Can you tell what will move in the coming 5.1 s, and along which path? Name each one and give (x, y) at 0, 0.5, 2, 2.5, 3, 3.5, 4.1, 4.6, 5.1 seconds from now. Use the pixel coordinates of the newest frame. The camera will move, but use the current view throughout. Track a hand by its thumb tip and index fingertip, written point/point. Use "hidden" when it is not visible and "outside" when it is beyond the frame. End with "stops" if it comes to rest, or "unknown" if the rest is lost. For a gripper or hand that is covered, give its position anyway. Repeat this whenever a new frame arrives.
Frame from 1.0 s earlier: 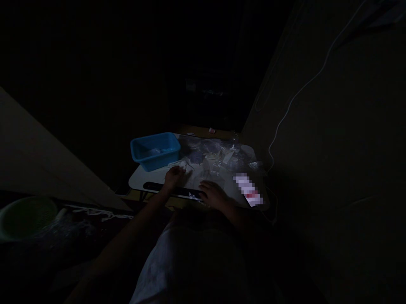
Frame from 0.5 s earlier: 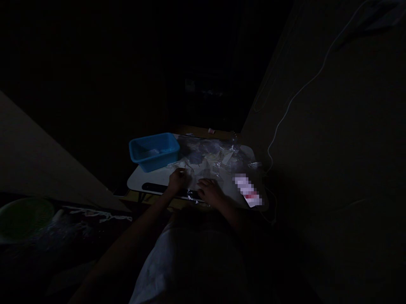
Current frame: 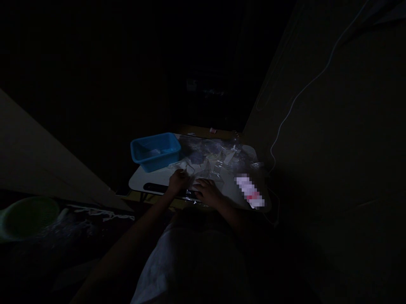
left hand: (186, 177)/(184, 170) (189, 184)/(186, 180) (188, 183)/(187, 181) (191, 186)/(193, 182) (191, 188)/(195, 182) (189, 184)/(190, 183) (188, 180)/(188, 182) (193, 187)/(199, 182) (190, 188)/(197, 184)
right hand: (195, 194)/(192, 187) (195, 194)/(191, 186) (198, 187)/(194, 180) (207, 181)/(199, 176) (207, 179)/(200, 176) (204, 180)/(199, 176) (204, 182)/(198, 176) (206, 180)/(199, 174) (203, 177)/(197, 174)

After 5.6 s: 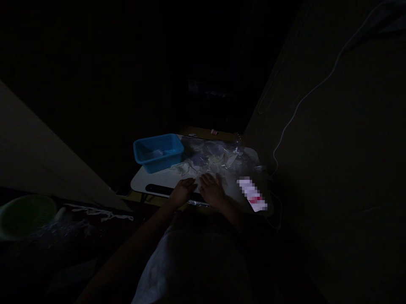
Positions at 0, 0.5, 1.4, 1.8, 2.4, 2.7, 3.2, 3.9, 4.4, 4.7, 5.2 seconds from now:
clear plastic bag: (201, 187) (200, 186) (213, 186) (212, 187) (211, 186) (212, 186) (212, 185) (213, 184) (214, 183) (214, 184) (217, 185)
left hand: (193, 190)/(198, 186) (186, 189)/(191, 184) (208, 193)/(205, 181) stops
right hand: (201, 187)/(199, 179) (202, 192)/(203, 180) (221, 187)/(220, 171) (219, 185)/(225, 167) (217, 184)/(219, 167) (217, 184)/(218, 167) (220, 181)/(217, 169) (222, 182)/(222, 167) unknown

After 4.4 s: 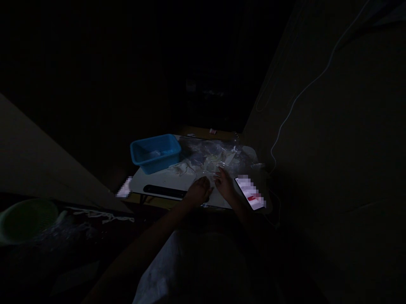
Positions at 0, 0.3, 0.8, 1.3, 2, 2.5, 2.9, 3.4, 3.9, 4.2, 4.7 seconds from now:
clear plastic bag: (212, 182) (212, 183) (215, 184) (216, 184) (216, 185) (216, 184) (217, 184) (218, 185) (216, 189) stops

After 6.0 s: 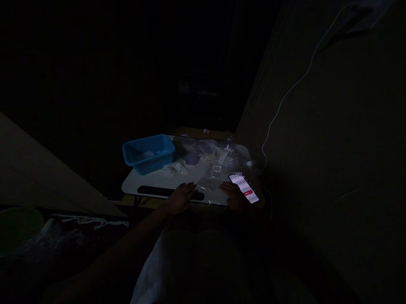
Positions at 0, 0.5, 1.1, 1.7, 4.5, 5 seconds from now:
clear plastic bag: (209, 187) (209, 187) (209, 186) (207, 185) (202, 179) (201, 180)
left hand: (189, 204)/(197, 191) (193, 206)/(200, 189) (197, 205)/(200, 186) (195, 191)/(200, 184) (190, 187)/(188, 181) (188, 187)/(188, 183)
right hand: (231, 200)/(218, 188) (225, 210)/(221, 191) (224, 208)/(217, 189) (219, 192)/(214, 190) (217, 180)/(215, 173) (215, 180)/(213, 174)

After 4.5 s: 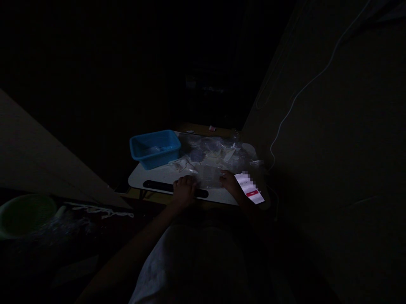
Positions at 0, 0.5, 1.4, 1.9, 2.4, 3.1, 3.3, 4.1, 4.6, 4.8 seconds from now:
left hand: (194, 184)/(192, 178) (192, 184)/(193, 180) (191, 189)/(193, 182) (194, 184)/(194, 183) (193, 183)/(189, 176) (194, 177)/(193, 174) (191, 178)/(188, 168) (203, 186)/(196, 174) (197, 185)/(194, 173) (197, 185)/(194, 173)
right hand: (221, 178)/(219, 171) (220, 178)/(218, 171) (219, 177)/(218, 172) (220, 178)/(219, 171) (219, 178)/(219, 171) (219, 176)/(219, 170) (219, 177)/(219, 169) (218, 176)/(218, 169) (215, 179)/(211, 169) (200, 183)/(197, 173)

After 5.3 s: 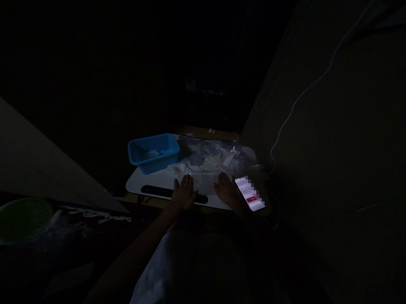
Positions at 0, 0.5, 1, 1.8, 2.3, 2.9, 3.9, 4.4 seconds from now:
left hand: (197, 190)/(193, 178) (197, 191)/(193, 178) (199, 182)/(200, 173) (205, 186)/(200, 174) (205, 186)/(199, 174) unknown
right hand: (214, 184)/(217, 175) (204, 184)/(205, 174) (209, 181)/(212, 172) (211, 180)/(212, 172) (205, 183)/(206, 174) (213, 179)/(214, 171) (211, 181)/(213, 172) (206, 184)/(205, 174)

